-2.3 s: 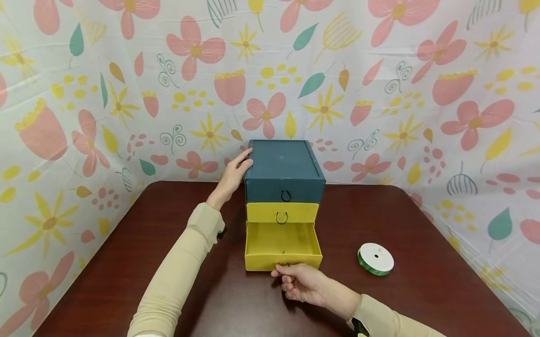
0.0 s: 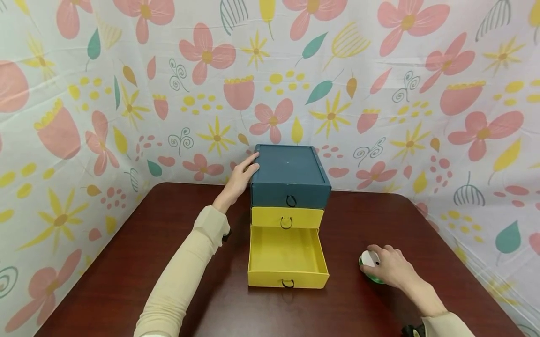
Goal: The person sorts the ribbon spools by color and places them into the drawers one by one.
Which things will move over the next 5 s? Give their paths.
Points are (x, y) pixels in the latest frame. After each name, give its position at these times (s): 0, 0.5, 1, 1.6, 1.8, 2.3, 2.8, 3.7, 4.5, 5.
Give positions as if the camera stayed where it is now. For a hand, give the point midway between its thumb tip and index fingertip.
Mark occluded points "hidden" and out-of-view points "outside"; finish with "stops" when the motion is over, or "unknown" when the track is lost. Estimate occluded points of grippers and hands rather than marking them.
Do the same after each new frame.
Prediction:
white spool of green ribbon: (375, 266) (358, 252) (337, 241) (307, 241) (301, 243) (291, 248) (288, 253) (294, 240) stops
right hand: (373, 257) (357, 245) (333, 235) (306, 238) (300, 240) (290, 244) (293, 244) (288, 286) (288, 280) (289, 265)

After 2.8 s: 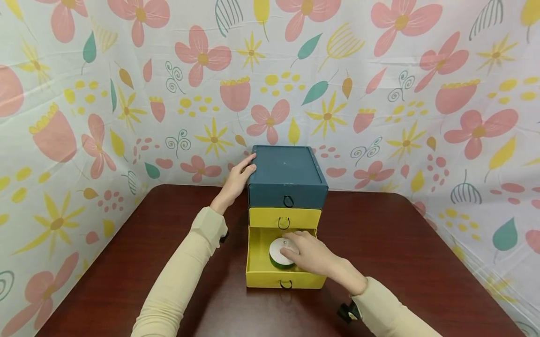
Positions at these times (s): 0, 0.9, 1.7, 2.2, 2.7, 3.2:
yellow drawer with black loop handle: (285, 260) (283, 259) (284, 255) (284, 251) (284, 242) (282, 235)
white spool of green ribbon: (284, 253) (286, 238) (286, 238) (286, 238) (286, 238) hidden
right hand: (290, 245) (286, 286) (286, 280) (287, 266) (286, 253) (286, 242)

